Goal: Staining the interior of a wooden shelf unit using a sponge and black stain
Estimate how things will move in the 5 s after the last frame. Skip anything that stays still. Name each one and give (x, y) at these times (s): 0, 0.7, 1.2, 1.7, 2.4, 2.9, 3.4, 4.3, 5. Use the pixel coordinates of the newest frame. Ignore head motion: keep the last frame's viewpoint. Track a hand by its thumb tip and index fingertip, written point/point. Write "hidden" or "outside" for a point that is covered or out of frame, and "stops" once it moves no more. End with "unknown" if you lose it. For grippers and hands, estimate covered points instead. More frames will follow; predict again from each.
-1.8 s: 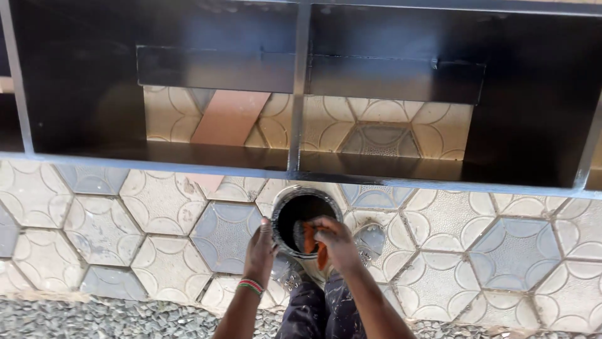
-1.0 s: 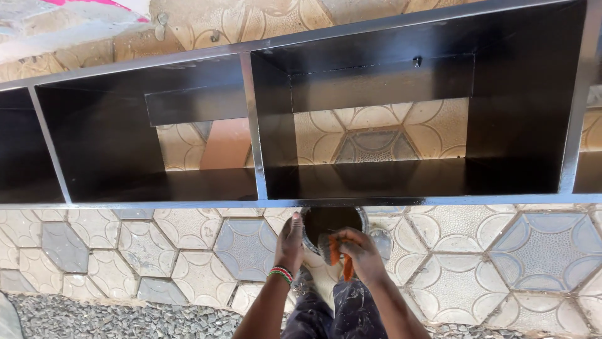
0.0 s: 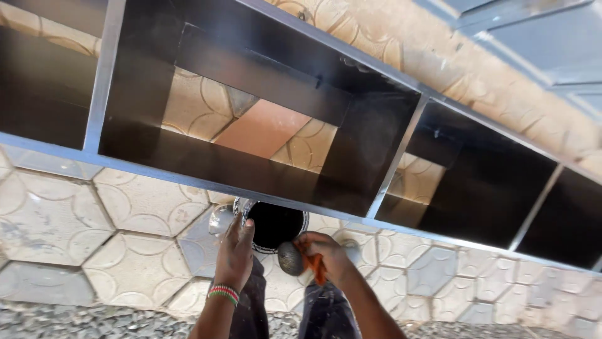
orange cloth-wrapped sponge pad: (299, 260) (337, 186) hidden hidden (357, 205) (432, 97) (282, 198) (357, 205) (370, 237)
left hand: (249, 221)/(241, 213) (253, 177)/(263, 158) (239, 148)/(242, 126) (204, 161)/(221, 133) (210, 156)/(235, 126) (265, 153)/(281, 129) (189, 183)/(219, 162) (295, 139)/(311, 127) (188, 195)/(210, 179)
right hand: (307, 253)/(295, 248) (343, 188)/(347, 192) (367, 201)/(370, 207) (328, 205)/(337, 207) (361, 208)/(367, 206) (430, 105)/(439, 95) (283, 200)/(277, 187) (361, 210)/(359, 209) (356, 232)/(360, 237)

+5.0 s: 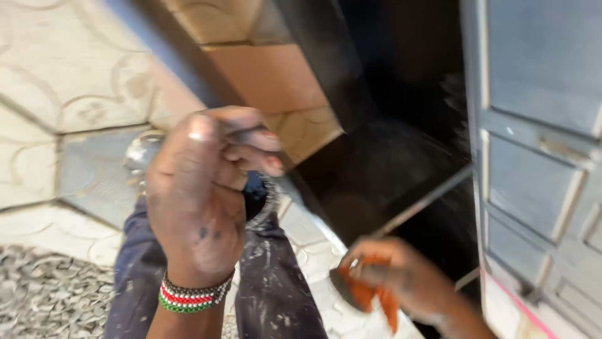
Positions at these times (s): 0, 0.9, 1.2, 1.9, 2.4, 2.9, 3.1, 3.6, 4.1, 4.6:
black stain bucket: (261, 198) (261, 198) (261, 198) (193, 192) (144, 179) (124, 106) stops
orange cloth-wrapped sponge pad: (361, 284) (241, 181) (248, 193) (245, 219) (231, 233) (427, 249) (441, 180) (438, 174) (435, 169) (421, 155)
left hand: (207, 123)/(251, 118) (173, 230)/(187, 213) (184, 222)/(185, 204) (181, 203)/(190, 194) (151, 238)/(148, 209) (144, 176)/(139, 179) (259, 230)/(284, 241) (402, 178)/(392, 207) (386, 169)/(398, 165) (383, 183)/(381, 163)
right hand: (349, 272)/(345, 276) (243, 176)/(234, 168) (252, 186)/(251, 181) (242, 206)/(233, 200) (236, 219)/(220, 214) (434, 227)/(407, 221) (440, 167)/(431, 159) (414, 136)/(414, 144) (438, 152)/(449, 170) (421, 135)/(426, 140)

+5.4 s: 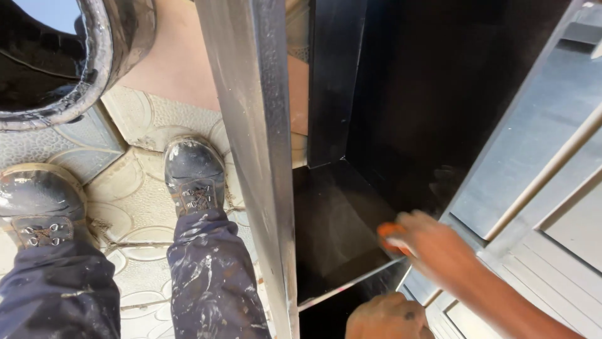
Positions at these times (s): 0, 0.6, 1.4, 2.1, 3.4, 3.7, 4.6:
orange cloth-wrapped sponge pad: (392, 237) (364, 224) (272, 184) outside (35, 48) outside (350, 232)
left hand: (413, 328)/(408, 326) (456, 266)/(459, 290) (381, 300)/(384, 287) outside outside/(4, 137) outside outside
right hand: (412, 241)/(386, 242) (385, 235)/(365, 232) (312, 209)/(319, 209) outside outside/(25, 9) outside (351, 233)/(348, 235)

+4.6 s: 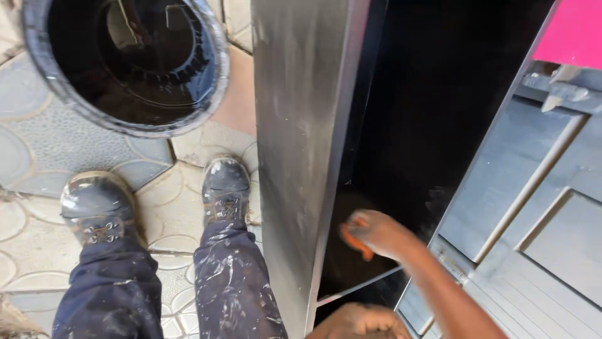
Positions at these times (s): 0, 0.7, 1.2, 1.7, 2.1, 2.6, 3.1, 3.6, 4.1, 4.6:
orange cloth-wrapped sponge pad: (355, 234) (355, 237) (340, 224) (302, 192) (298, 209) (293, 232) (342, 245) (395, 258) (416, 260) (314, 338)
right hand: (356, 235)/(353, 237) (351, 235)/(359, 248) (347, 223)/(347, 221) (302, 192)/(307, 198) (311, 216)/(310, 220) (297, 249)/(296, 246) (320, 274)/(323, 283) (395, 272)/(396, 257) (414, 263)/(402, 277) outside/(313, 325)

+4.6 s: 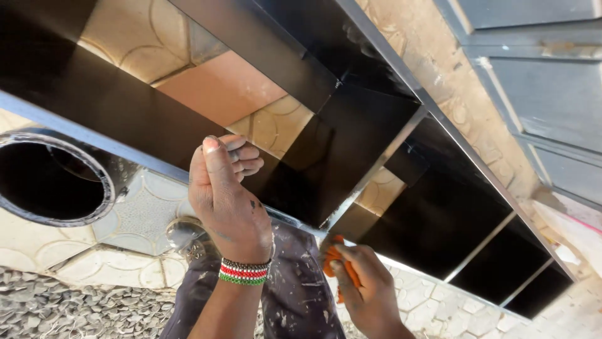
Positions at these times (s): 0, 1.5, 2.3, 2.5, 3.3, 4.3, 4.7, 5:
orange cloth-wrapped sponge pad: (337, 259) outside (415, 54) (421, 76) outside (321, 66) outside (460, 98)
left hand: (207, 145)/(244, 143) (297, 138)/(323, 134) (391, 146)/(409, 161) (396, 154)/(411, 172) (281, 126)/(323, 130) (184, 151)/(232, 143) (185, 162)/(238, 152) (252, 158)/(281, 163)
right hand: (337, 266)/(336, 247) outside (400, 28)/(415, 47) (417, 68)/(427, 78) outside (321, 68)/(329, 56) outside (464, 94)/(472, 78)

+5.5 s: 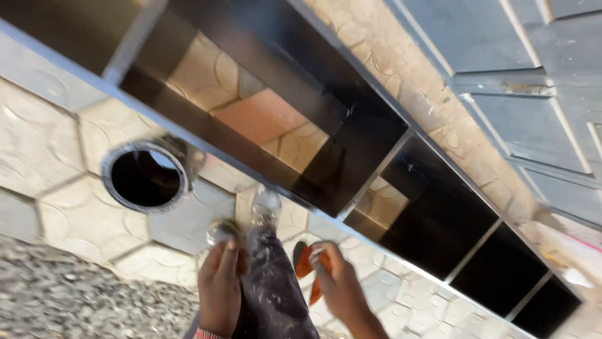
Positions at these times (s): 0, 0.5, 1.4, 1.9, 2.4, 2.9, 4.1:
black stain bucket: (149, 174) (149, 174) (149, 174) (189, 203) (263, 233) stops
orange cloth-wrapped sponge pad: (308, 263) (259, 283) (155, 202) (219, 238) (282, 263) (265, 230) (253, 233)
left hand: (231, 241)/(236, 263) (188, 229)/(202, 221) (85, 160)/(112, 146) (163, 199)/(162, 190) (256, 232)/(241, 223) (219, 245)/(214, 236) (237, 215)/(236, 218)
right hand: (315, 257)/(311, 252) (265, 274)/(269, 274) (152, 206)/(157, 208) (217, 240)/(216, 242) (280, 262)/(279, 265) (263, 236)/(267, 229) (259, 239)/(260, 233)

